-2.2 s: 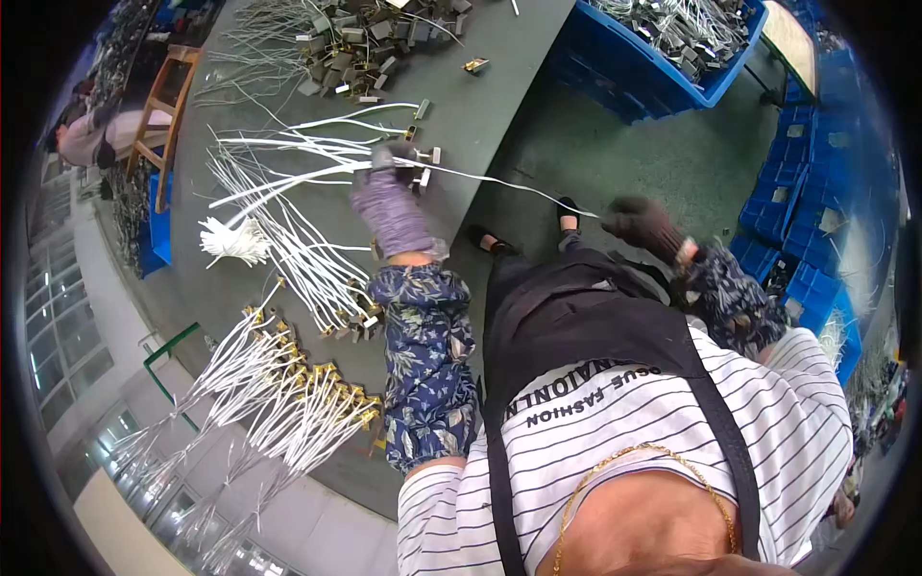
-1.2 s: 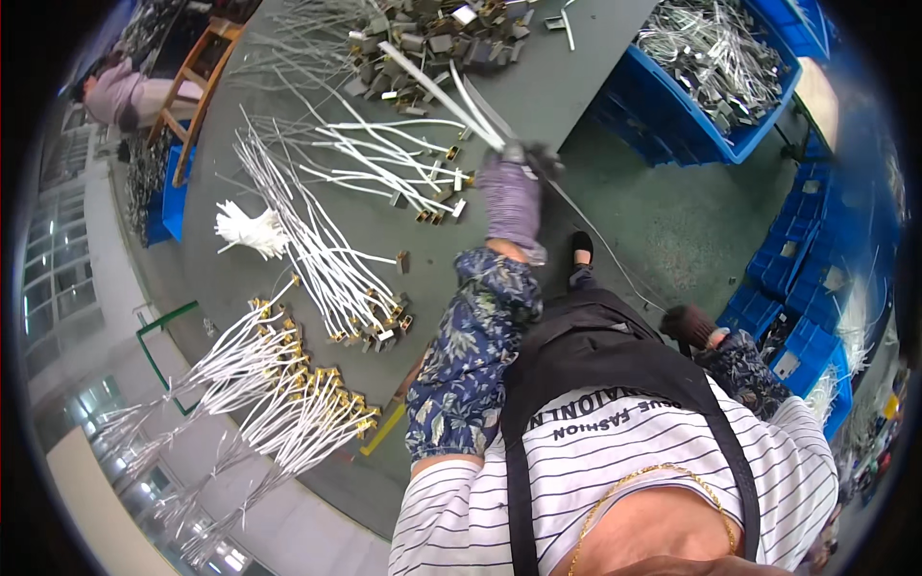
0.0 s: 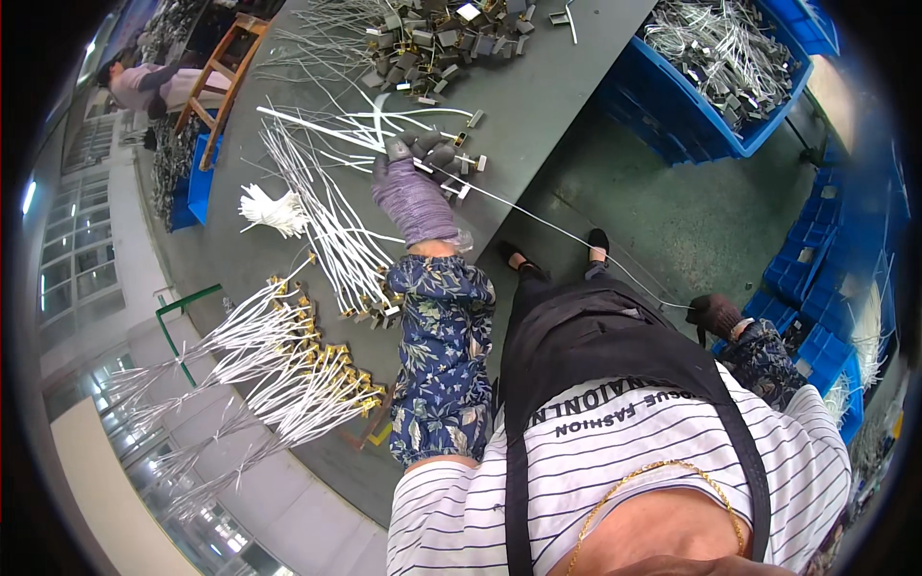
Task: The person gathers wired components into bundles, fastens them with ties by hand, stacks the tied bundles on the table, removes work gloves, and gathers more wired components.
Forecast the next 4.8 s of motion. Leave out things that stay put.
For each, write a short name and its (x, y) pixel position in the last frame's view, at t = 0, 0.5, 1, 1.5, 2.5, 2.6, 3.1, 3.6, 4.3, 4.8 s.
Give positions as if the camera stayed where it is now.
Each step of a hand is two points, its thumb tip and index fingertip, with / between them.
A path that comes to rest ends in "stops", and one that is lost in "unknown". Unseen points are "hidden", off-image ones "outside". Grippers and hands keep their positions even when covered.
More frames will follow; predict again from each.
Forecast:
small bunch of white sleeves: (346, 137) (436, 152) (359, 126) (423, 136) (490, 120) (473, 117) (353, 109) hidden hidden hidden
wired component: (555, 228) (555, 207) hidden hidden hidden hidden hidden hidden hidden hidden
wired component: hidden hidden hidden hidden (570, 191) (583, 216) (566, 212) (530, 206) hidden hidden
left hand: (391, 139)/(409, 136) (513, 185)/(533, 187) (396, 161)/(406, 167) (464, 155)/(482, 161) (530, 145)/(547, 146) (524, 143)/(537, 143) (416, 113)/(433, 109) (459, 167)/(476, 166) (320, 225)/(321, 225) (308, 216)/(312, 226)
right hand: (690, 320)/(693, 318) (664, 290)/(666, 288) (486, 151)/(479, 91) (534, 76)/(539, 61) (642, 299)/(648, 294) (678, 329)/(682, 327) (688, 326)/(690, 326) (631, 267)/(632, 255) (541, 96)/(549, 80) (565, 104)/(574, 90)

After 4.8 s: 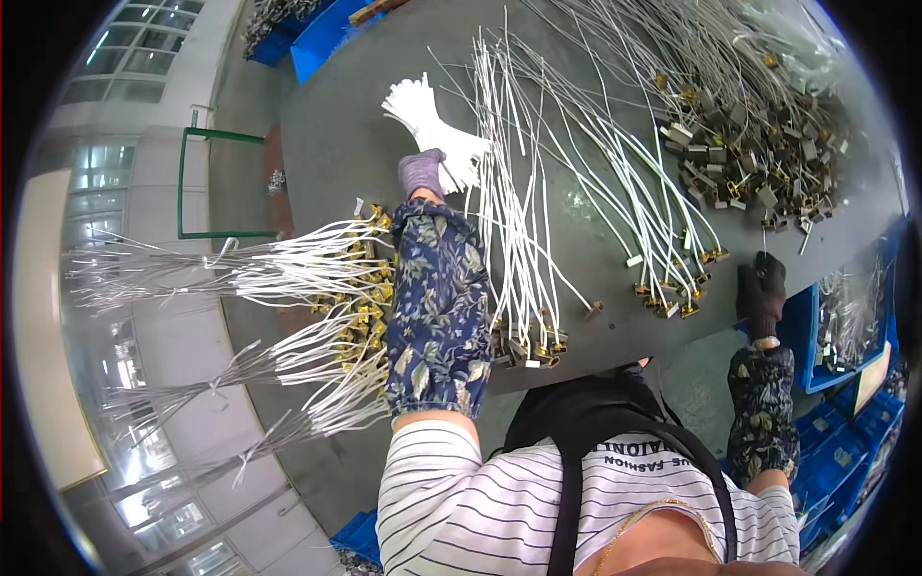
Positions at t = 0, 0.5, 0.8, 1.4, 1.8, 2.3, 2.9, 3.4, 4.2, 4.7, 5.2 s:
thick bunch of white sleeves: hidden hidden hidden (376, 201) (578, 260) (714, 369) (681, 331) (654, 251) (674, 221) (666, 167) (652, 201)
wired component: hidden hidden hidden hidden hidden hidden hidden (708, 191) (696, 365) (704, 371) (697, 345)
left hand: (439, 152)/(432, 163) (435, 170)/(433, 180) (435, 150)/(424, 158) (422, 252)/(438, 255) (608, 340)/(619, 314) (714, 426)/(719, 407) (729, 363)/(733, 350) (695, 304)/(685, 315) (714, 266)/(699, 263) (712, 204)/(701, 197) (703, 261)/(701, 258)
right hand: (752, 266)/(761, 259) (724, 209)/(740, 187) (454, 158)/(456, 117) (419, 134)/(427, 118) (573, 261)/(534, 221) (698, 368)/(694, 361) (745, 333)/(714, 328) (711, 242)/(709, 243) (695, 454)/(691, 459) (708, 437)/(704, 441) (713, 406)/(708, 412)

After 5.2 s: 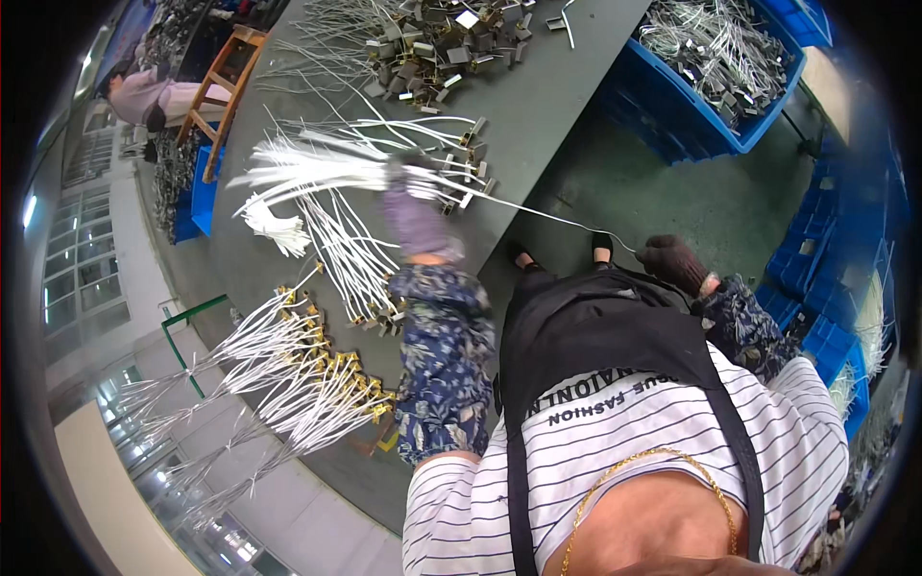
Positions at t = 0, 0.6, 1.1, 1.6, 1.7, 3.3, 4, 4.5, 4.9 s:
thick bunch of white sleeves: (334, 171) (351, 142) (407, 145) (407, 167) (408, 168) (353, 168) (415, 144) (362, 119) (343, 119)
wired component: hidden hidden (498, 67) (489, 63) (501, 68) (485, 187) hidden hidden hidden
wired component: hidden hidden hidden hidden hidden hidden (500, 94) (567, 213) (557, 222)
left hand: (419, 160)/(436, 155) (391, 168)/(401, 178) (450, 155)/(465, 160) (444, 191)/(462, 191) (455, 181)/(471, 181) (443, 187)/(430, 189) (468, 150)/(485, 157) (416, 112)/(436, 111) (396, 119)/(406, 120)
right hand: (640, 249)/(643, 258) (457, 133)/(454, 83) (530, 95)/(529, 87) (523, 110)/(523, 103) (545, 94)/(541, 94) (571, 213)/(559, 198) (542, 148)/(541, 137) (683, 306)/(684, 312) (679, 298)/(682, 303)

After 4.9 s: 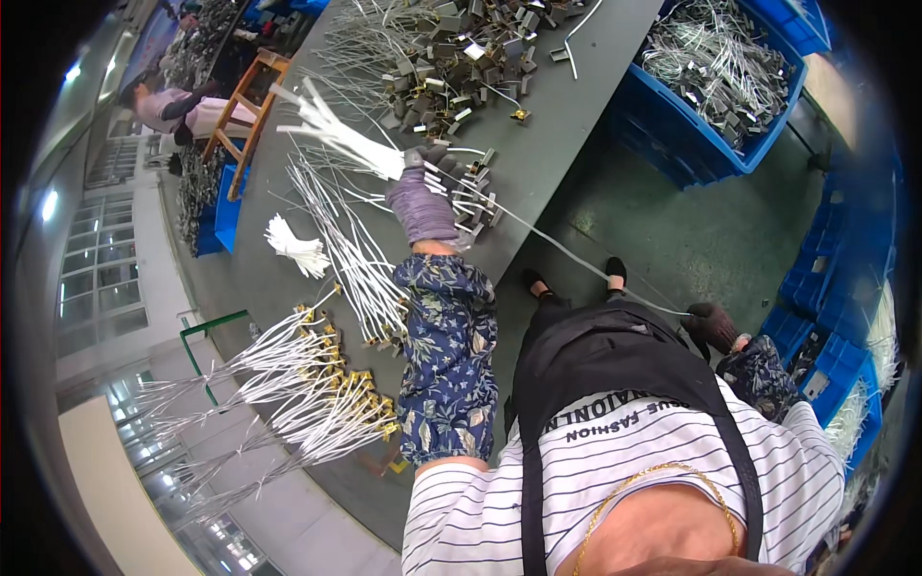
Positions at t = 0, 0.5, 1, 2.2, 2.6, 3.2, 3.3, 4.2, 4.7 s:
thick bunch of white sleeves: (360, 147) (424, 157) (374, 166) (351, 155) (377, 179) (364, 176) (383, 168) (503, 145) (415, 144)
wired component: (562, 248) (547, 234) hidden hidden hidden hidden hidden hidden hidden
wired component: hidden hidden hidden (570, 248) (531, 239) hidden hidden hidden hidden
wired component: hidden hidden hidden hidden hidden hidden hidden (593, 215) (594, 242)
left hand: (408, 148)/(419, 149) (478, 194)/(493, 194) (405, 194)/(414, 203) (408, 149)/(414, 149) (435, 190)/(454, 187) (405, 191)/(414, 203) (419, 194)/(428, 206) (547, 168)/(555, 170) (467, 149)/(474, 150)
right hand: (685, 322)/(689, 327) (645, 287)/(648, 292) (498, 162)/(520, 125) (688, 318)/(689, 320) (643, 285)/(643, 283) (507, 120)/(517, 88) (519, 110)/(521, 85) (687, 312)/(686, 304) (719, 352)/(723, 352)

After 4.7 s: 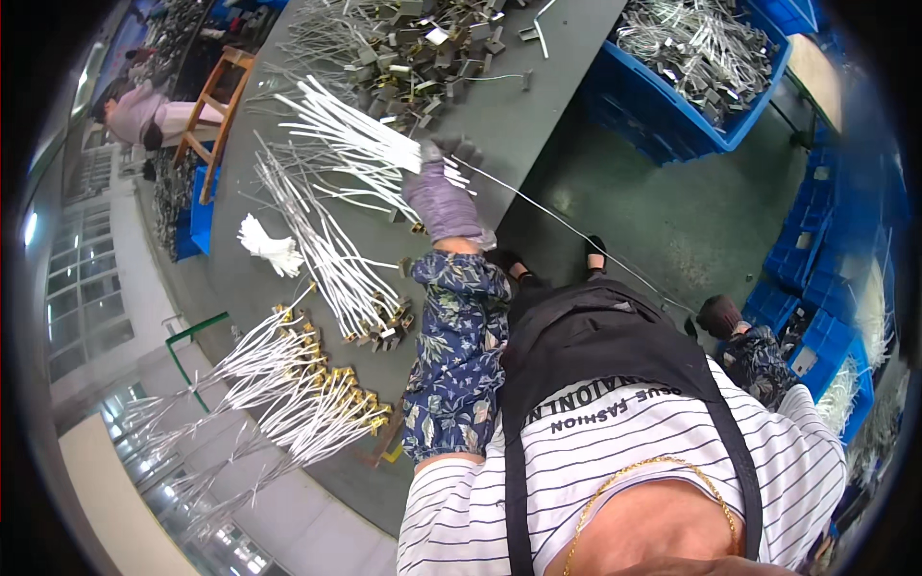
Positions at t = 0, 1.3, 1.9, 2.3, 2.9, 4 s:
thick bunch of white sleeves: (377, 140) (348, 154) (468, 151) (361, 148) (366, 177) (410, 180)
wired component: hidden hidden (540, 198) (555, 230) (527, 228) hidden
left hand: (431, 141)/(438, 142) (377, 178)/(385, 187) (503, 164)/(516, 164) (407, 138)/(422, 137) (432, 193)/(448, 190) (446, 190)/(466, 189)
right hand: (704, 329)/(707, 328) (503, 133)/(504, 89) (629, 285)/(631, 282) (685, 307)/(690, 318) (657, 273)/(664, 278) (491, 148)/(493, 118)

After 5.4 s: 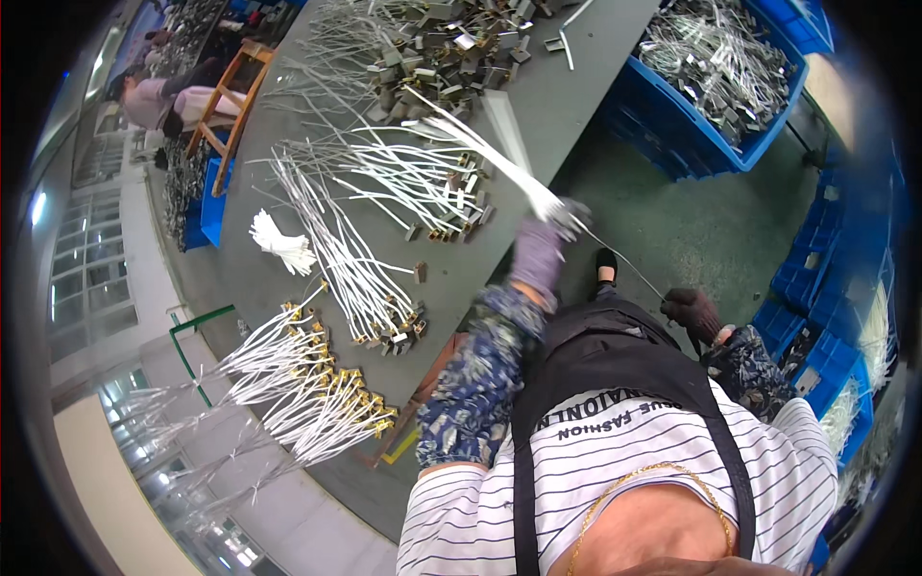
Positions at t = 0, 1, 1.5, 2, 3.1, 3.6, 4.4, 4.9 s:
thick bunch of white sleeves: (511, 170) (354, 205) (371, 165) (272, 245) (270, 277) stops
bundle of sleeved wired components: (392, 176) (392, 176) (375, 156) (378, 161) (362, 186) (263, 221) (244, 310) (243, 282)
left hand: (531, 212)/(540, 211) (377, 217)/(389, 228) (397, 182)/(409, 184) (287, 245)/(287, 255) (369, 160)/(374, 173) (187, 121)/(194, 100) (214, 203)/(211, 189) (212, 175)/(221, 169)
right hand: (666, 309)/(664, 310) (377, 154)/(383, 130) (409, 153)/(408, 147) (413, 165)/(411, 147) (401, 212)/(390, 212) (336, 227)/(323, 214) (276, 236)/(253, 208) unknown

